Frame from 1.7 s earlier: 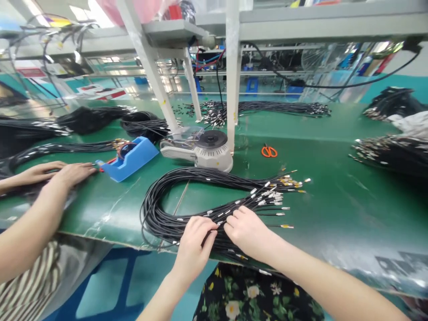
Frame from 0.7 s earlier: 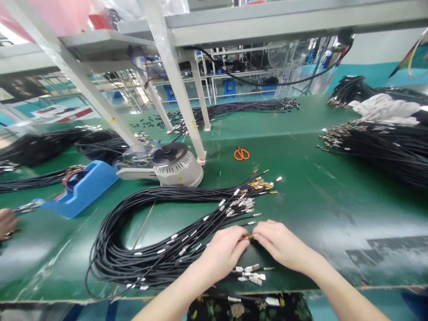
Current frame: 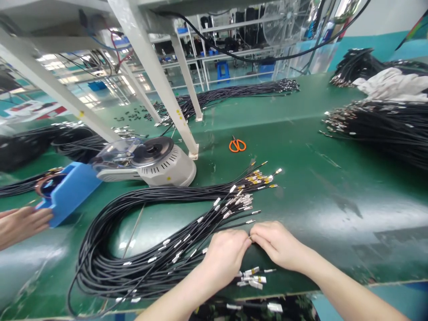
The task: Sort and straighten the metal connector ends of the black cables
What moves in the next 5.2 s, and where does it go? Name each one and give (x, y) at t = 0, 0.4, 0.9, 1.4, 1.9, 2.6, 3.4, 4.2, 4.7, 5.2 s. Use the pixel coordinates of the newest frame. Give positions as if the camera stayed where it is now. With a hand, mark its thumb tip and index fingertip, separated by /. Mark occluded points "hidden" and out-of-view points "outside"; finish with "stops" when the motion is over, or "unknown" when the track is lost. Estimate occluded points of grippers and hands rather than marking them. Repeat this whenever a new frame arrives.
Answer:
left hand: (248, 237)/(245, 250) (249, 240)/(245, 253) (230, 223)/(232, 227) (235, 251)/(236, 246) (245, 247)/(242, 257) (245, 245)/(243, 255) (18, 261)/(37, 257) (234, 243)/(234, 247) (223, 216)/(224, 221) (216, 207)/(216, 211)
right hand: (254, 235)/(260, 247) (253, 237)/(260, 250) (252, 241)/(251, 251) (256, 255)/(258, 266) (252, 244)/(261, 258) (252, 245)/(259, 256) (267, 258)/(266, 263) (266, 244)/(266, 251) (261, 227)/(257, 229) (260, 221)/(252, 213)

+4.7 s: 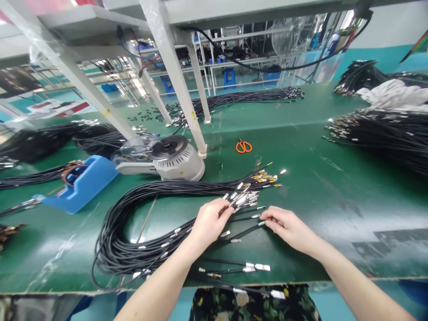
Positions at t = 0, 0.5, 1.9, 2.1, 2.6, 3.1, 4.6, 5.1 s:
left hand: (231, 208)/(232, 213) (224, 201)/(225, 205) (234, 236)/(238, 230) (250, 252)/(248, 257) (255, 246)/(252, 257) (256, 243)/(253, 254) (153, 185)/(153, 175) (201, 230)/(206, 227)
right hand: (267, 220)/(262, 223) (265, 216)/(257, 208) (262, 250)/(263, 255) (261, 244)/(261, 244) (266, 244)/(268, 255) (262, 242)/(267, 252) (244, 205)/(243, 206) (240, 229)/(246, 234)

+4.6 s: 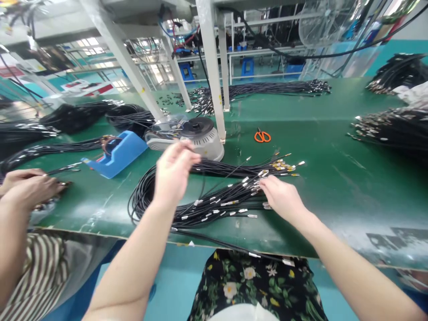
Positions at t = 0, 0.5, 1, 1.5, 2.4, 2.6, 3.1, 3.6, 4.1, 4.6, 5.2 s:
left hand: (192, 154)/(192, 146) (224, 202)/(228, 200) (229, 210)/(229, 208) (233, 208)/(231, 213) (236, 209)/(233, 214) (235, 209)/(233, 215) (235, 210)/(236, 214) (136, 201)/(137, 204) (224, 205)/(228, 202) (215, 207)/(209, 213) (223, 202)/(216, 216)
right hand: (263, 186)/(261, 188) (259, 206)/(263, 212) (238, 207)/(241, 212) (241, 206)/(240, 214) (242, 209)/(241, 216) (242, 210)/(241, 216) (251, 208)/(249, 213) (286, 257)/(287, 265) (255, 216)/(253, 219) (214, 204)/(212, 209) (247, 224)/(245, 229)

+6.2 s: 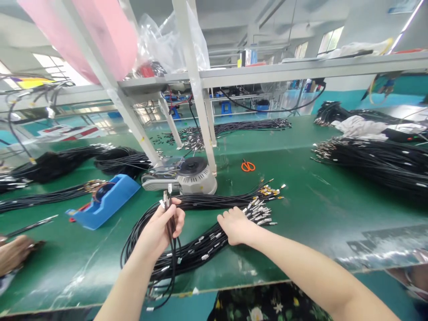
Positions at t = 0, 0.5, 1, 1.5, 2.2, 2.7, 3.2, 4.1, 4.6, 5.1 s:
bundle of black cables with metal connectors: (160, 260) (155, 271) (147, 291) (142, 265) (173, 267) (162, 267) (149, 288) (120, 243) outside hidden
right hand: (231, 237)/(224, 224) (212, 239)/(214, 241) (139, 290)/(150, 284) (186, 255)/(166, 258) (222, 210)/(221, 214) (240, 278)/(240, 280) (209, 212)/(213, 204) (236, 210)/(231, 203) unknown

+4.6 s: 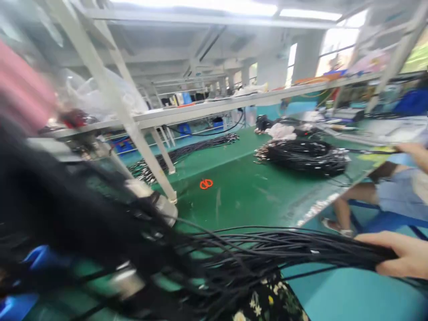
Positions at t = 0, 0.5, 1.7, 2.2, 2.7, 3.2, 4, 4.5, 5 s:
bundle of black cables with metal connectors: (230, 307) outside outside outside outside outside (419, 210) (411, 206) (367, 198)

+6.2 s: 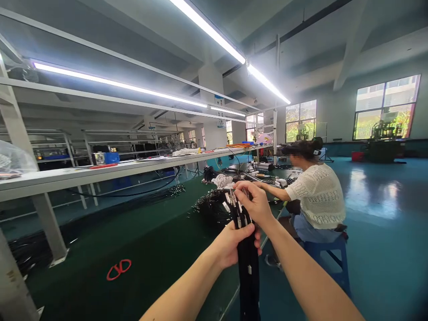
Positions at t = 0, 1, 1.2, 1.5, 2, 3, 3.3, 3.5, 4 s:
bundle of black cables with metal connectors: (248, 263) (248, 225) (254, 224) (268, 237) (270, 222) (261, 220) (271, 233) (276, 238) (277, 251)
left hand: (255, 226)/(256, 232) (261, 181)/(255, 188) (256, 172)/(250, 179) (258, 171)/(253, 174) (268, 173)/(266, 178) (273, 172)/(270, 176) (287, 180)/(279, 186) (302, 189)/(292, 197) (255, 209)/(250, 200)
right hand: (238, 191)/(236, 192) (289, 260)/(288, 259) (302, 250)/(295, 249) (269, 281)/(271, 255) (305, 254)/(303, 254) (299, 253)/(298, 252) (297, 281)/(280, 247) (277, 284)/(255, 255) (265, 237)/(270, 241)

